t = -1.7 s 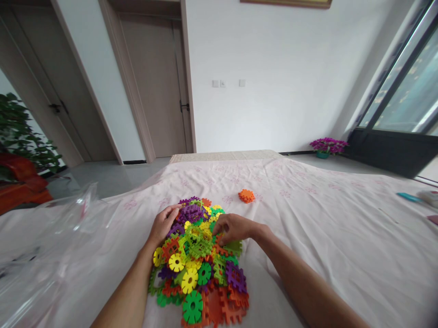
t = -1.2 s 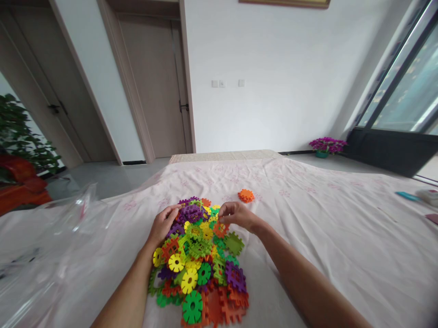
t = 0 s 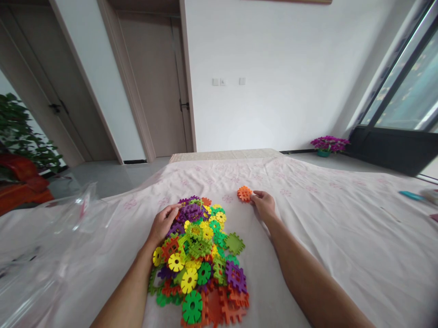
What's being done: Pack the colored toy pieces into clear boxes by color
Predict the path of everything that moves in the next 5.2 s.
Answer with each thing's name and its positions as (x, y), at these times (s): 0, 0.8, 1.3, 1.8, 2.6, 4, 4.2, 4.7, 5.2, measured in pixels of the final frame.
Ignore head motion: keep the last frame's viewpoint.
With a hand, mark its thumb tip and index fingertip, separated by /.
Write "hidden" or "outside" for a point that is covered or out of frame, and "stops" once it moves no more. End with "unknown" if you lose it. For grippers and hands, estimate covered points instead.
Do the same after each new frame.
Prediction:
lime green square toy piece: (234, 243) (234, 243) (237, 234) (264, 199) (269, 198) stops
yellow snowflake disc: (220, 218) (220, 218) (220, 218) (220, 218) (220, 218) (239, 214) (242, 217) stops
right hand: (251, 196)/(253, 192) (233, 227)/(230, 222) (242, 233)/(240, 225) (271, 204)/(267, 198) (254, 199)/(249, 197) (243, 208)/(238, 208) (246, 210)/(242, 211) (231, 224)/(222, 226) (218, 235)/(220, 223)

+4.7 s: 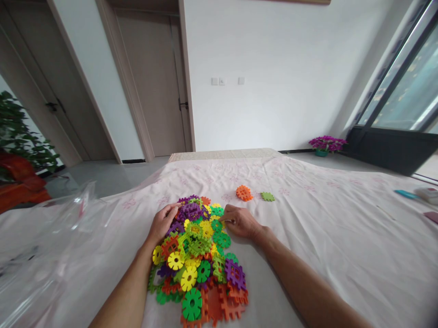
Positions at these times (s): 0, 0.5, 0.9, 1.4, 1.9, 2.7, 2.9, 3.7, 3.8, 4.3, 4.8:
green snowflake disc: (216, 226) (217, 226) (234, 210) (261, 213) stops
yellow snowflake disc: hidden hidden (220, 223) (220, 223) (220, 223) (220, 222) (229, 211) (235, 214) (236, 214) (239, 216) hidden
yellow snowflake disc: hidden hidden hidden hidden hidden hidden (220, 224) (220, 224) (220, 223) (230, 213) (241, 213)
right hand: (230, 223)/(221, 225) (217, 233)/(219, 222) (237, 207)/(240, 209) (264, 211)/(266, 211) (220, 219)/(222, 216) (220, 217)/(223, 219) (233, 210)/(238, 214) (225, 222)/(226, 218) (221, 228)/(223, 220) (233, 208)/(236, 213) (246, 209)/(249, 211)

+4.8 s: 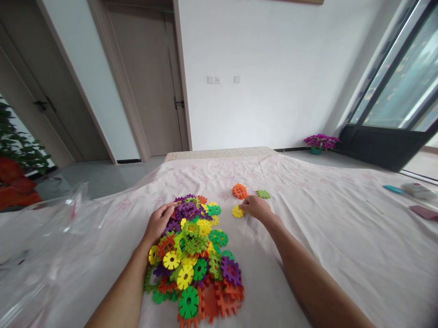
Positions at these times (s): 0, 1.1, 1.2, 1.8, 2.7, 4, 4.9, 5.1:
green snowflake disc: (214, 210) (219, 208) (225, 207) (255, 210) stops
lime green toothed toy piece: hidden hidden hidden (193, 231) (196, 233) (270, 191) stops
green snowflake disc: (220, 239) (220, 239) (220, 239) (220, 239) (220, 239) (220, 239) (221, 234) (236, 213)
right hand: (242, 207)/(245, 209) (224, 207)/(222, 206) (228, 203)/(226, 203) (255, 213)/(253, 208) (211, 244)/(199, 239) (274, 193)/(277, 189) (225, 238)/(225, 230) (237, 212)/(239, 211)

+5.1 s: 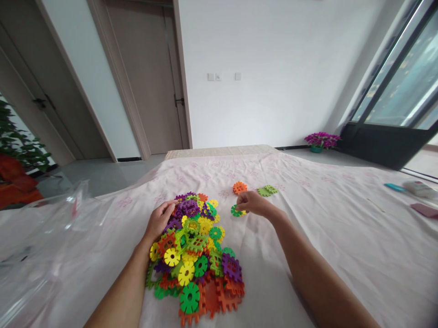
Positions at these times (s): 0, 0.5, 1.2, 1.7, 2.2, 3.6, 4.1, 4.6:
pile of colorful toy pieces: (195, 254) (195, 254) (184, 238) (181, 224) stops
green snowflake disc: (236, 210) (247, 209) (261, 208) stops
left hand: (174, 205)/(177, 203) (174, 205)/(178, 203) (165, 201)/(169, 198) (156, 199)/(162, 196) (160, 199)/(165, 197) (164, 201)/(166, 199) (164, 202)/(167, 199) (151, 204)/(159, 200)
right hand: (237, 210)/(240, 208) (233, 217)/(228, 199) (186, 287)/(181, 255) (183, 252)/(179, 227) (218, 207)/(217, 202) (251, 199)/(249, 201) (243, 197)/(242, 201) (165, 299)/(155, 265)

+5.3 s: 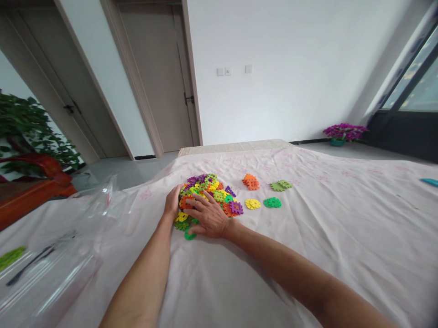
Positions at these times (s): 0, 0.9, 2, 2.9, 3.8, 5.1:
lime green toothed toy piece: (283, 184) (283, 184) (283, 184) (283, 184) (273, 178) (272, 178)
purple square toy piece: (235, 208) (229, 205) (300, 181) hidden (304, 188) (304, 188)
orange square toy piece: hidden hidden (225, 209) (225, 209) (225, 209) (247, 185)
left hand: (179, 187)/(186, 184) (181, 196)/(182, 192) stops
right hand: (189, 234)/(185, 211) (236, 201)/(230, 196) (305, 183)/(307, 179) (280, 187)/(284, 184) (275, 184)/(277, 179) (245, 189)/(243, 186)

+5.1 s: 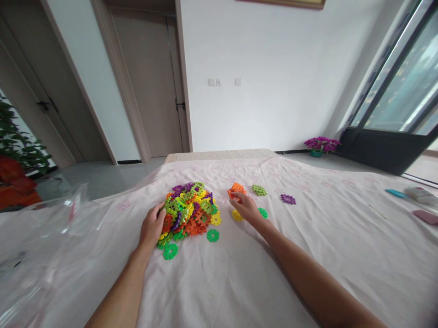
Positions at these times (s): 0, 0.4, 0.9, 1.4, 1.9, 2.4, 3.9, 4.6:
small lime green toy piece: (206, 207) (206, 207) (206, 207) (206, 207) (206, 207) (206, 207) (258, 189) (258, 189)
right hand: (231, 200)/(230, 197) (237, 198)/(237, 193) (237, 201)/(235, 197) (233, 202)/(231, 203) (237, 195)/(237, 195) (226, 203)/(224, 198) (262, 192)/(261, 185) (214, 217)/(210, 212)

